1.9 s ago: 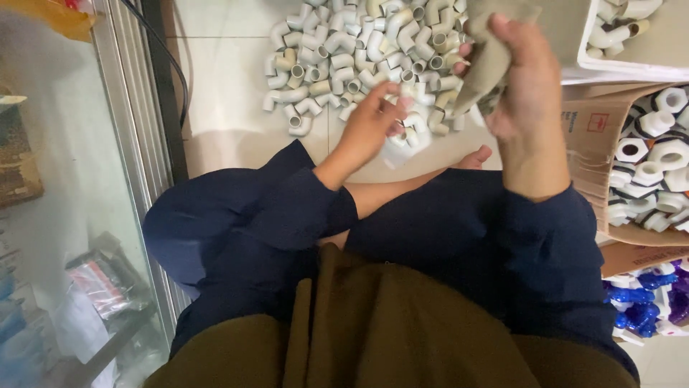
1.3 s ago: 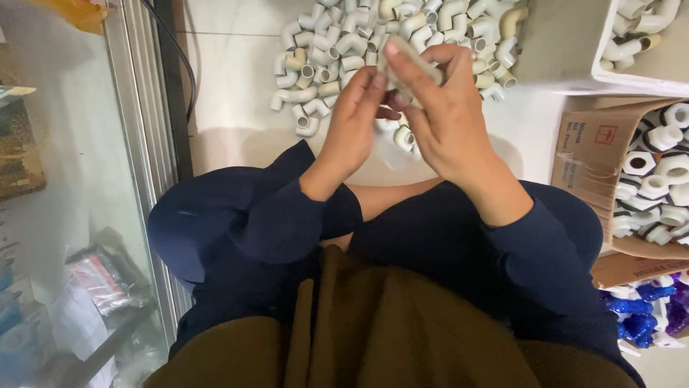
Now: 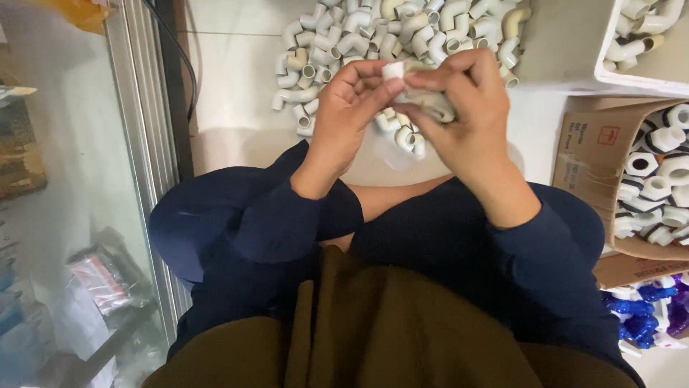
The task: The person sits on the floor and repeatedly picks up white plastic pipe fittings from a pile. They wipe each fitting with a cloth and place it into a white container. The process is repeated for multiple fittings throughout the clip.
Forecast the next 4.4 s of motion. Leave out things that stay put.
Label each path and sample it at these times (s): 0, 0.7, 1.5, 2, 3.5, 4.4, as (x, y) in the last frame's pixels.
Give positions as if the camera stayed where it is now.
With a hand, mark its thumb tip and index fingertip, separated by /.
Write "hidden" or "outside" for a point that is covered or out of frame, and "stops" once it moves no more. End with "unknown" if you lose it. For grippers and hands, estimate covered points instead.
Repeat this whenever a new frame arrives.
beige wiping cloth: (426, 97) (447, 89) (398, 106) (386, 98) (411, 100) (427, 82)
white plastic elbow fitting: (394, 74) (363, 96) (337, 83) (346, 84) (391, 77) (359, 52)
left hand: (396, 85)/(391, 67) (353, 63)/(375, 96) (380, 72)/(351, 76) (333, 61)/(356, 72) (377, 75)/(387, 79) (350, 57)/(353, 39)
right hand: (394, 99)/(415, 73) (459, 58)/(428, 55) (399, 103)/(378, 95) (384, 117)/(365, 89) (407, 93)/(411, 62) (420, 100)/(413, 68)

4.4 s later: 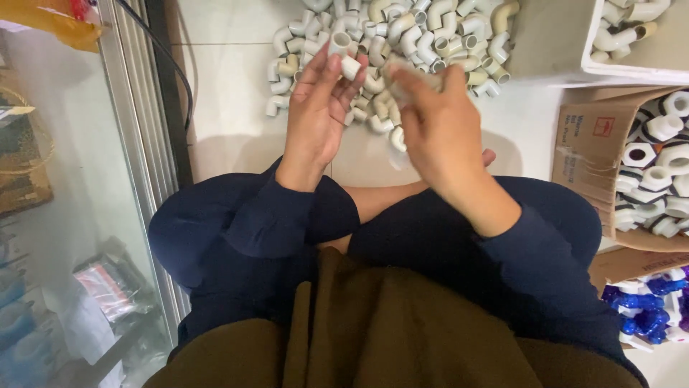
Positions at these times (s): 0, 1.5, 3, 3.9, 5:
beige wiping cloth: (412, 82) (419, 107) (401, 69) (426, 100) (398, 86)
white plastic elbow fitting: (344, 56) (368, 76) hidden hidden hidden
white plastic elbow fitting: hidden hidden (380, 90) (389, 104) (354, 75)
left hand: (335, 61)/(338, 43) (376, 87)/(354, 68) (375, 86)/(384, 90) (377, 99)/(373, 122) (369, 81)/(362, 79)
right hand: (406, 100)/(398, 69) (421, 71)/(437, 127) (410, 89)/(381, 43) (396, 102)/(395, 87) (386, 97)/(381, 57)

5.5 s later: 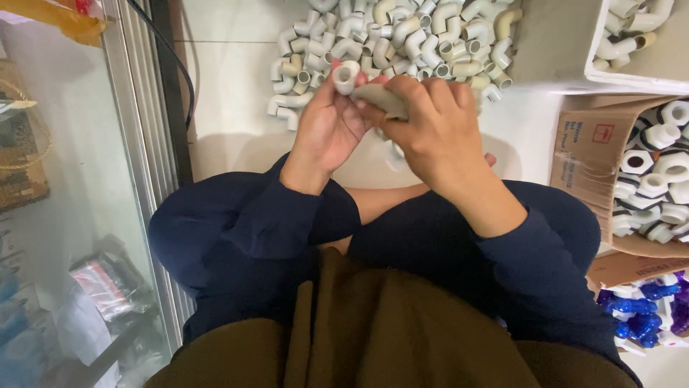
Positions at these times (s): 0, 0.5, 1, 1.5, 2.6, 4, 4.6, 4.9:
beige wiping cloth: (382, 100) (400, 99) (409, 100) (417, 94) (581, 59) (425, 73) (398, 85) (394, 90)
white plastic elbow fitting: (346, 78) (367, 89) (371, 76) (388, 86) hidden hidden hidden hidden
white plastic elbow fitting: (296, 100) (296, 100) (296, 100) (296, 100) (295, 102) (388, 66) (376, 69) (370, 67)
left hand: (333, 64)/(357, 74) (372, 81)/(372, 61) (379, 88)/(365, 63) (389, 100)/(375, 64) (290, 133)/(293, 118) (374, 75)/(390, 72) (359, 67)/(371, 61) (353, 59)/(366, 62)
right hand: (368, 104)/(385, 91) (388, 104)/(380, 70) (407, 94)/(403, 124) (409, 88)/(392, 59) outside/(597, 15) (418, 73)/(417, 33) (418, 101)/(374, 90) (420, 104)/(375, 94)

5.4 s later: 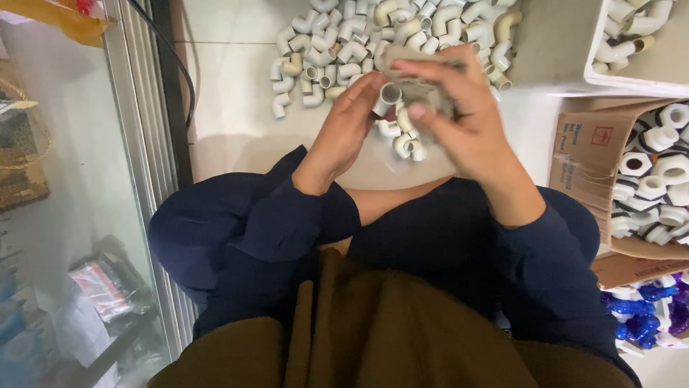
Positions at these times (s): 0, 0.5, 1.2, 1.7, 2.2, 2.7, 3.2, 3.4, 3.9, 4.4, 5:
beige wiping cloth: (426, 86) (435, 90) (429, 87) (444, 110) (571, 75) (524, 74) (429, 63) (414, 74) (450, 116) (422, 93) (422, 94)
white plastic elbow fitting: (388, 97) (397, 76) (388, 72) (399, 85) hidden hidden hidden hidden hidden hidden hidden
white plastic elbow fitting: (402, 145) (402, 145) (402, 145) (402, 145) (402, 145) (406, 142) (397, 95) (393, 92) (414, 93) (395, 80) (389, 77)
left hand: (377, 78)/(399, 86) (396, 93)/(394, 70) (378, 81)/(385, 64) (393, 92)/(393, 73) (416, 130)/(414, 118) (396, 145)/(407, 161) (394, 103)/(383, 86) (397, 97)/(390, 86) (413, 102)/(403, 83) (397, 94)/(394, 74) (391, 91)/(392, 76)
right hand: (412, 105)/(403, 65) (411, 92)/(416, 84) (418, 89)/(414, 53) (413, 99)/(423, 103) (628, 8)/(593, 52) (538, 22)/(541, 26) (423, 72)/(432, 80) (413, 81)/(406, 57) (422, 93)/(419, 102) (401, 87)/(425, 71) (413, 75)/(412, 64)

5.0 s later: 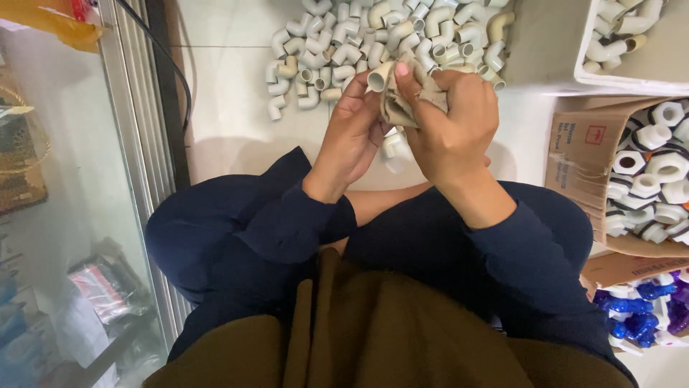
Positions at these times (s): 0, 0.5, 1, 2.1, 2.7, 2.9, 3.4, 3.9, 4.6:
beige wiping cloth: (413, 95) (413, 93) (431, 107) (393, 92) (376, 76) (397, 76) (454, 50) (381, 66) (384, 96)
white plastic elbow fitting: (380, 79) (372, 71) (398, 96) hidden hidden hidden hidden hidden hidden
cream plastic elbow fitting: (391, 144) (391, 144) (391, 144) (391, 144) (391, 144) (391, 144) (388, 137) (358, 98) (353, 85)
left hand: (384, 92)/(385, 77) (365, 70)/(374, 84) (388, 102)/(385, 91) (379, 81)/(375, 81) (376, 76)/(345, 68) (372, 67)/(352, 59) (379, 148)/(387, 145) (362, 102)/(365, 94) (358, 90)/(346, 75)
right hand: (404, 76)/(403, 65) (386, 98)/(400, 64) (424, 68)/(425, 82) (403, 84)/(399, 46) (375, 102)/(416, 39) (420, 66)/(414, 42) (447, 48)/(457, 29) (365, 84)/(361, 63) (369, 111)/(375, 89)

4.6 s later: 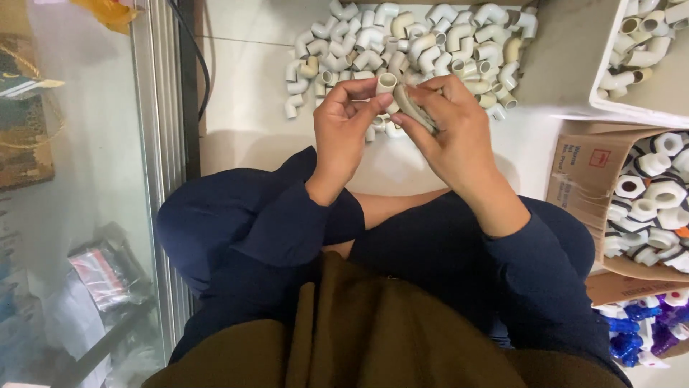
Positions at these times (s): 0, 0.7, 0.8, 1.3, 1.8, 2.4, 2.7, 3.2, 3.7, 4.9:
beige wiping cloth: (413, 103) (414, 107) (424, 110) (404, 94) (408, 90) (441, 84) (452, 121) (580, 75) (444, 69) (408, 144)
cream plastic elbow fitting: (386, 91) (400, 92) (413, 94) (390, 89) (390, 93) (407, 99) (425, 98) hidden hidden hidden
white plastic elbow fitting: hidden hidden hidden hidden hidden hidden hidden (353, 116) (385, 86) (426, 109)
left hand: (388, 96)/(377, 80) (399, 107)/(397, 97) (405, 110)/(408, 98) (398, 102)/(391, 96) (393, 101)/(386, 97) (408, 112)/(403, 89) (413, 116)/(421, 101) (347, 138)/(351, 126) (390, 92)/(378, 87) (417, 107)/(430, 91)
right hand: (397, 117)/(405, 96) (422, 95)/(414, 60) (434, 87)/(416, 74) (400, 112)/(408, 68) (406, 107)/(406, 74) (448, 95)/(434, 68) (428, 96)/(429, 92) (646, 35)/(590, 35) (444, 85)/(444, 59) (398, 131)/(409, 142)

